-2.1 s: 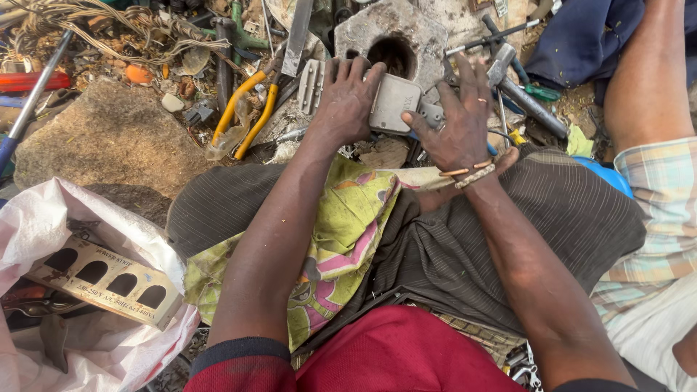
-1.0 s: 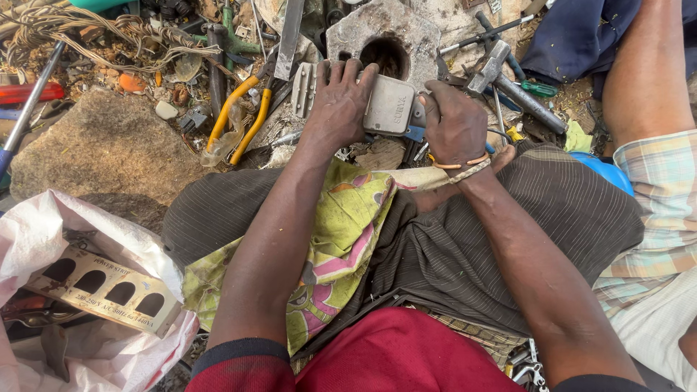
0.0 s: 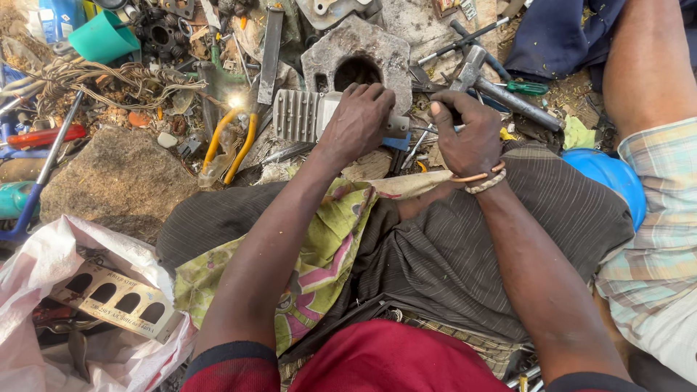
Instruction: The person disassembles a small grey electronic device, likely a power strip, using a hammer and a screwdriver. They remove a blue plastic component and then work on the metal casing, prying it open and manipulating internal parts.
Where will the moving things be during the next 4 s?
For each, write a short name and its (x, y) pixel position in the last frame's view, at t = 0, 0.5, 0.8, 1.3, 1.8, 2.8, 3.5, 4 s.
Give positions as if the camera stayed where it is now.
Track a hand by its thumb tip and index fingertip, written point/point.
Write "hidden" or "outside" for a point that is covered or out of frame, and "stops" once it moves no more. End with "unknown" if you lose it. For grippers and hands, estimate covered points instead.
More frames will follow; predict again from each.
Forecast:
grey finned metal device: (338, 118) (333, 119) (335, 113) (335, 113) (345, 113) (390, 93) (395, 91) (396, 91)
left hand: (390, 111)/(387, 99) (385, 84)/(372, 82) (370, 196)/(378, 180) (4, 181)/outside (344, 148)/(340, 73) (377, 131)/(377, 57) (370, 108)/(386, 53) (372, 106)/(388, 54)
right hand: (434, 106)/(437, 98) (436, 89)/(437, 83) (446, 82)/(447, 76) (446, 83)/(448, 67) (433, 105)/(439, 99) (400, 118)/(405, 112) (403, 121)/(410, 115) (402, 124)/(404, 118)

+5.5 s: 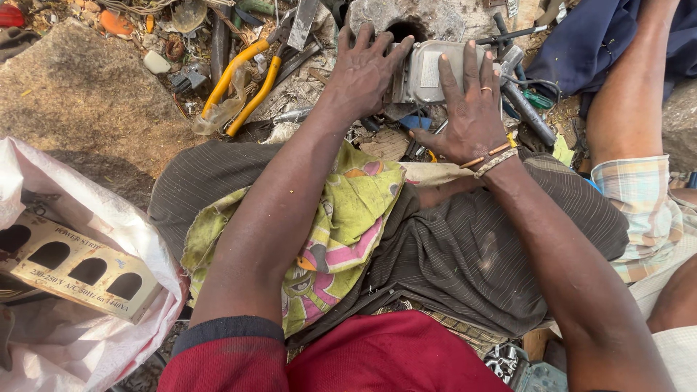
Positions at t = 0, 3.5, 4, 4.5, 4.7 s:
flat metal file: (304, 17) outside (452, 102) (446, 110) (446, 109)
left hand: (380, 90)/(417, 26) outside (423, 128)/(414, 134) (424, 129)/(421, 136) (427, 128)/(425, 135)
right hand: (413, 136)/(443, 55) outside (462, 117)/(465, 96) (455, 125)/(454, 103) (455, 125)/(453, 103)

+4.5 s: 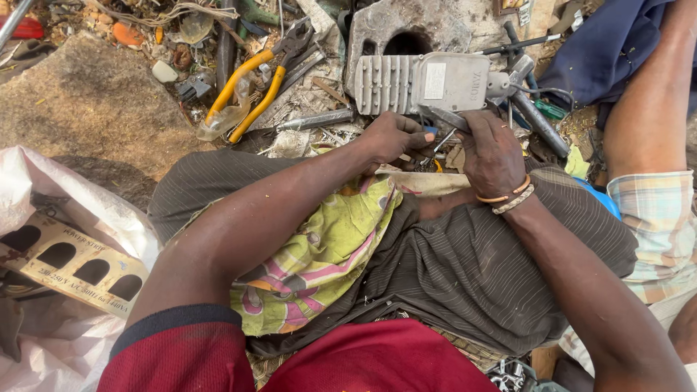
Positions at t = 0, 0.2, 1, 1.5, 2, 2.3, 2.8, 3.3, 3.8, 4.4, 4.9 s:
grey finned metal device: (425, 83) (425, 83) (422, 84) (422, 82) (438, 87) (431, 85) (419, 88) (416, 88) (419, 90) (366, 87) (361, 64)
flat metal file: (452, 120) (451, 119) (262, 59) stops
left hand: (431, 137)/(428, 144) (434, 137)/(432, 143) (407, 123)/(395, 120) (405, 134)/(420, 94) (411, 158)/(449, 72) (423, 156)/(446, 75) (405, 163)/(435, 73) (405, 162)/(430, 73) (382, 131)/(407, 48) (337, 134)/(343, 69) (351, 109)/(325, 64)
right hand: (462, 135)/(461, 113) (463, 134)/(461, 112) (434, 95)/(451, 73) (411, 149)/(458, 67) (438, 141)/(468, 48) (428, 129)/(455, 41) (416, 135)/(449, 59) (410, 135)/(442, 59) (385, 136)/(429, 57) (358, 112)/(355, 51) (354, 68)/(341, 29)

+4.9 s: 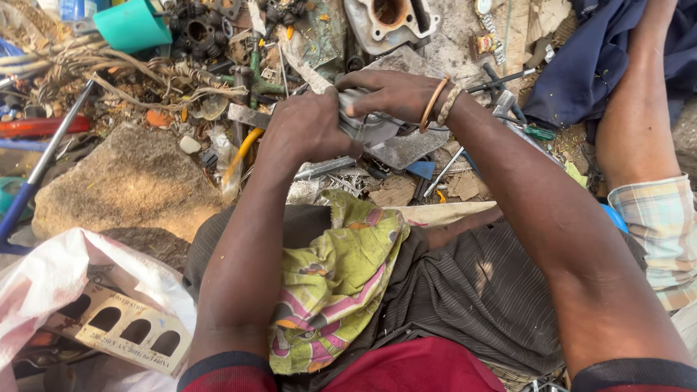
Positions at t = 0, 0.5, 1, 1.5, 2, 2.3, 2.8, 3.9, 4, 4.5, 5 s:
grey finned metal device: (359, 118) (350, 122) (354, 143) (352, 141) (361, 129) (365, 135) (377, 125) (379, 135) (382, 137) (395, 146) (383, 131)
left hand: (354, 154)/(327, 116) (352, 151)/(332, 119) (360, 174)/(319, 108) (359, 175)/(319, 112) (363, 170)/(327, 98) (372, 173)/(332, 97) (383, 171)/(341, 95) (395, 166)/(352, 113) (396, 163)/(357, 124) (403, 159)/(376, 135) (390, 158)/(358, 120)
right hand: (353, 118)/(338, 84) (338, 92)/(360, 106) (340, 123)/(344, 110) (338, 127)/(348, 113) (353, 90)/(361, 97) (347, 107)/(357, 105) (391, 149)/(396, 138) (419, 145)/(420, 145) (419, 154)/(417, 154) (433, 149)/(426, 151) (426, 155)/(422, 159)

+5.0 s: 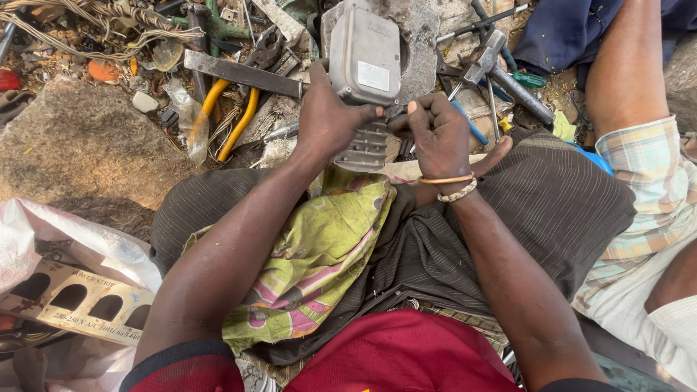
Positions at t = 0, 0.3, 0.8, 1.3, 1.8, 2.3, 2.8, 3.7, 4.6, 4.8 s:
grey finned metal device: (365, 83) (374, 99) (375, 99) (376, 98) (375, 94) (377, 100) (383, 83) (369, 68) (372, 77) (372, 78)
left hand: (373, 113)/(337, 72) (383, 130)/(346, 88) (387, 132)/(351, 93) (387, 128)/(356, 91) (385, 125)/(358, 84) (376, 106)/(363, 90) (413, 125)/(373, 57) (404, 100)/(392, 99) (406, 107)/(392, 113) (403, 110)/(392, 116)
right hand: (412, 107)/(407, 112) (414, 113)/(412, 121) (409, 120)/(408, 125) (410, 118)/(407, 120) (406, 118)/(405, 120) (419, 106)/(424, 116) (426, 81)/(430, 97) (388, 48)/(404, 65) (382, 105)/(393, 61) (377, 100)/(392, 64)

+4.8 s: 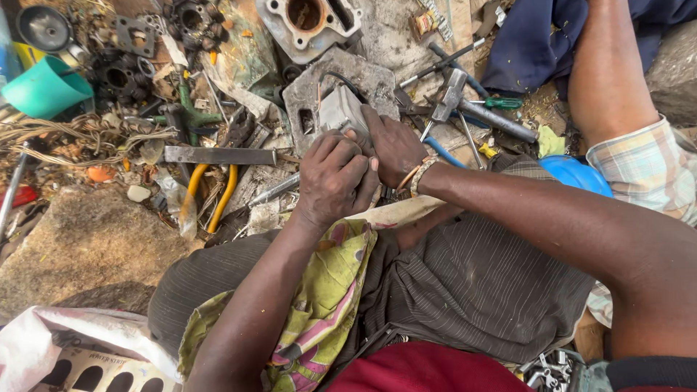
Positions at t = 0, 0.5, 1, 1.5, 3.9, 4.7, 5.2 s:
left hand: (372, 162)/(363, 168) (366, 162)/(356, 168) (354, 148)/(342, 154) (357, 160)/(345, 164) (359, 158)/(348, 161) (366, 149)/(353, 155) (365, 149)/(349, 156)
right hand: (358, 142)/(368, 106) (350, 139)/(361, 103) (374, 171)/(371, 119) (385, 167)/(404, 162) (402, 46)/(369, 48) (387, 127)/(385, 118) (388, 122)/(383, 115)

